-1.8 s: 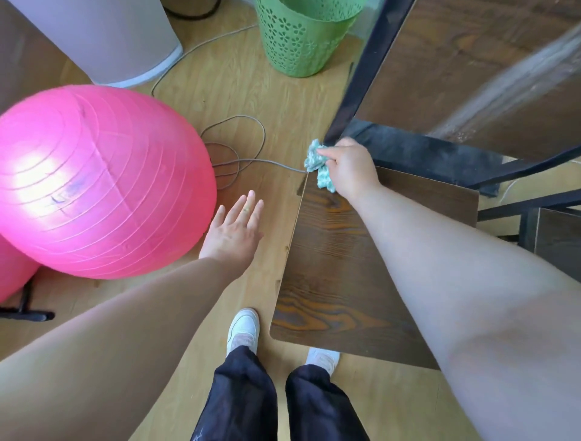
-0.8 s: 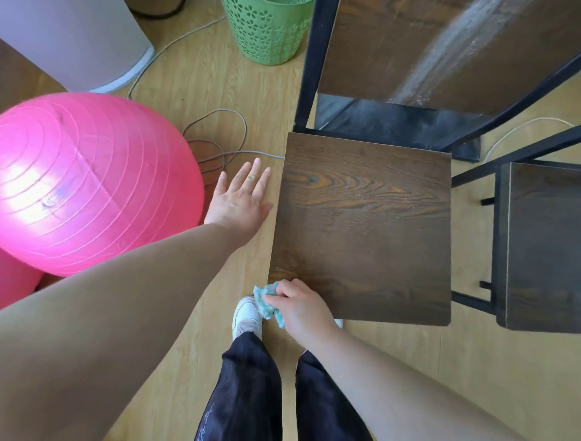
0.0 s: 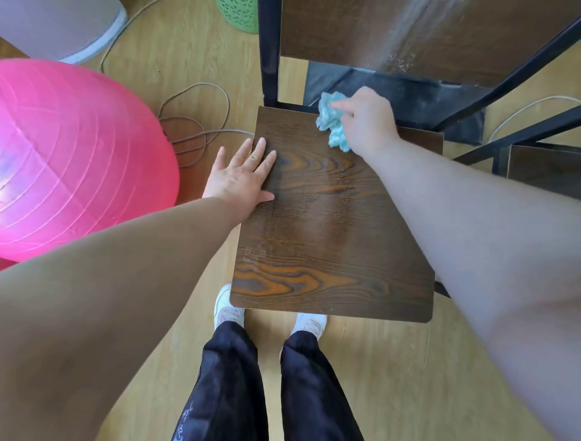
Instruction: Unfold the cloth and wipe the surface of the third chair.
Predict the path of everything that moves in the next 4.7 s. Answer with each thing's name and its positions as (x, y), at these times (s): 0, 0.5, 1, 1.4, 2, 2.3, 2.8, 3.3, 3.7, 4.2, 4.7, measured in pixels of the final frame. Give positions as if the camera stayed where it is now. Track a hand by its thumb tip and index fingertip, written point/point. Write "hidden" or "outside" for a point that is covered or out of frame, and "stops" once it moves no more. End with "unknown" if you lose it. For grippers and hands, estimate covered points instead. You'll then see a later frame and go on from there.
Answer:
teal patterned cleaning cloth: (333, 119) (302, 174) (271, 304) (315, 243) (353, 134) (336, 177) (309, 285) (369, 215) (395, 140) (356, 222) (323, 305)
left hand: (273, 189)/(271, 146) (271, 190)/(270, 147) (282, 203)/(281, 157) (281, 209)/(282, 165) (281, 209)/(283, 164) (282, 207)/(283, 163) (281, 209)/(282, 164) (313, 228)/(325, 173) stops
right hand: (344, 106)/(343, 102) (304, 171)/(311, 179) (287, 317)/(269, 305) (330, 241)/(311, 235) (358, 126)/(358, 124) (339, 175)/(348, 184) (312, 289)/(310, 283) (383, 216)/(367, 208) (401, 124)/(408, 125) (365, 218)/(350, 215) (336, 312)/(323, 300)

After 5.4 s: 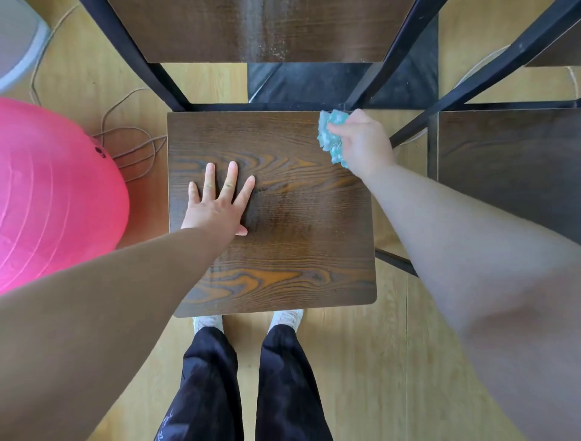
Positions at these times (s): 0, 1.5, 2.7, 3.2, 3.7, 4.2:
teal patterned cleaning cloth: (332, 135) (359, 124) (367, 258) (365, 140) (350, 174) (322, 291)
right hand: (333, 126)/(343, 133) (368, 118)/(361, 120) (382, 256)/(364, 246) (370, 135)/(371, 120) (351, 175)/(347, 165) (326, 294)/(319, 283)

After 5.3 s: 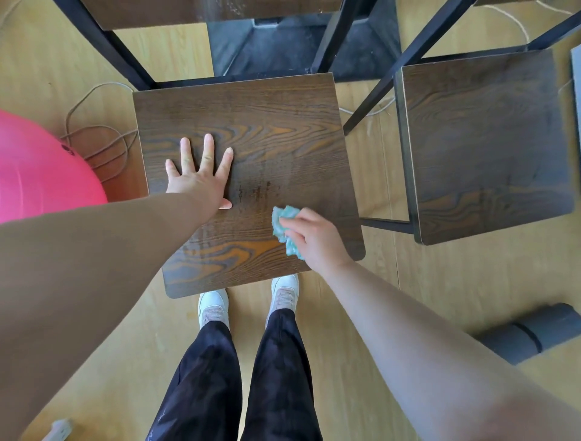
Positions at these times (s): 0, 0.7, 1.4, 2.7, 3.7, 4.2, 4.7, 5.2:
teal patterned cleaning cloth: (287, 228) (348, 245) (252, 265) (267, 153) (169, 171) (180, 260) (290, 105) (169, 106)
left hand: (231, 201)/(225, 147) (231, 199)/(225, 146) (204, 216)/(203, 181) (185, 236)/(188, 201) (147, 248)/(130, 219) (143, 246)/(126, 216) (146, 195)/(131, 164) (148, 193)/(134, 163)
right hand: (293, 232)/(284, 224) (352, 245)/(353, 232) (257, 265)/(253, 252) (269, 145)/(266, 135) (168, 169)/(163, 166) (179, 260)/(177, 260) (292, 90)/(295, 83) (169, 99)/(164, 97)

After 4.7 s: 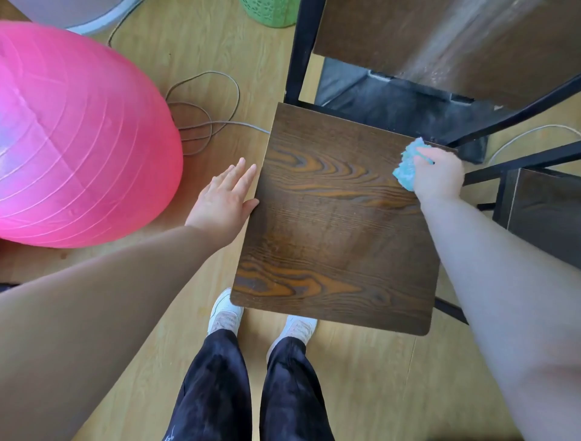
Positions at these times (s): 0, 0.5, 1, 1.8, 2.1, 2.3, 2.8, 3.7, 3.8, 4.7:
teal patterned cleaning cloth: (410, 165) (305, 125) (272, 174) (405, 205) (350, 218) (333, 223) (281, 257) (251, 265) (253, 274) (252, 293)
left hand: (253, 196)/(250, 162) (253, 194)/(249, 162) (249, 199)/(246, 166) (248, 221)/(249, 188) (248, 224)/(249, 190) (242, 224)/(247, 192) (231, 239)/(235, 205) (217, 233)/(218, 198) (218, 234)/(220, 200) (198, 241)/(202, 209)
right hand: (422, 153)/(423, 147) (310, 119)/(304, 115) (277, 175)/(269, 170) (412, 199)/(407, 191) (356, 216)/(347, 209) (340, 223)/(330, 215) (287, 253)/(276, 248) (256, 267)/(247, 265) (258, 274)/(249, 273) (260, 294)/(253, 282)

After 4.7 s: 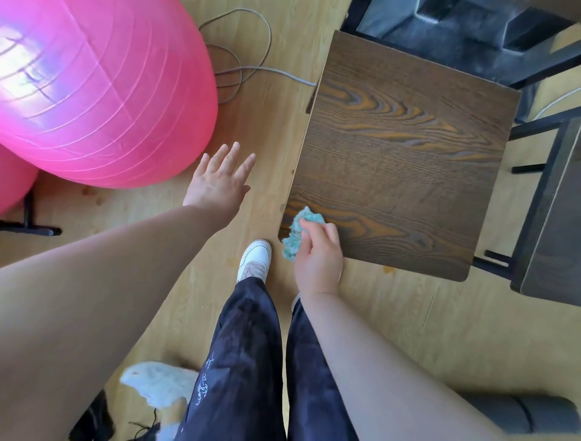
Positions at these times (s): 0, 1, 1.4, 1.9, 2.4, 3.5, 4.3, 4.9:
teal patterned cleaning cloth: (300, 233) (346, 143) (419, 156) (427, 156) (425, 164) (442, 179) (420, 201) (397, 175)
left hand: (245, 181)/(249, 149) (272, 156)/(274, 119) (389, 155)/(381, 131) (404, 159)/(389, 161) (396, 148)/(385, 154) (386, 163)/(385, 152) (373, 166)/(375, 172) (330, 146)/(339, 123)
right hand: (308, 234)/(301, 223) (362, 136)/(364, 115) (437, 150)/(439, 126) (450, 159)/(454, 131) (462, 175)/(464, 150) (502, 176)/(496, 149) (465, 196)/(460, 195) (448, 179)/(445, 184)

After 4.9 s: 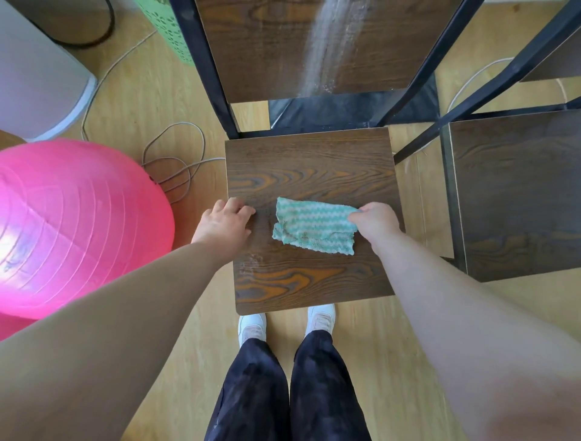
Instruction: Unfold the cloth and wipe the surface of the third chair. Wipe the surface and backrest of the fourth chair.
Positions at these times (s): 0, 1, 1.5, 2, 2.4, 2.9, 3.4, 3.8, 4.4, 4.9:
teal patterned cleaning cloth: (314, 225) (286, 220) (326, 213) (299, 223) (262, 269) (248, 328) (290, 108) outside outside outside
left hand: (249, 226)/(251, 205) (214, 241)/(207, 208) (224, 231)/(219, 200) (227, 226)/(227, 198) (228, 229)/(229, 200) (239, 242)/(235, 209) (262, 193)/(251, 158) (255, 176)/(241, 147) stops
right hand: (354, 216)/(355, 219) (290, 206)/(304, 202) (334, 202)/(338, 186) (307, 232)/(297, 215) (267, 268)/(260, 248) (255, 330)/(244, 319) (298, 97)/(298, 89) outside outside outside

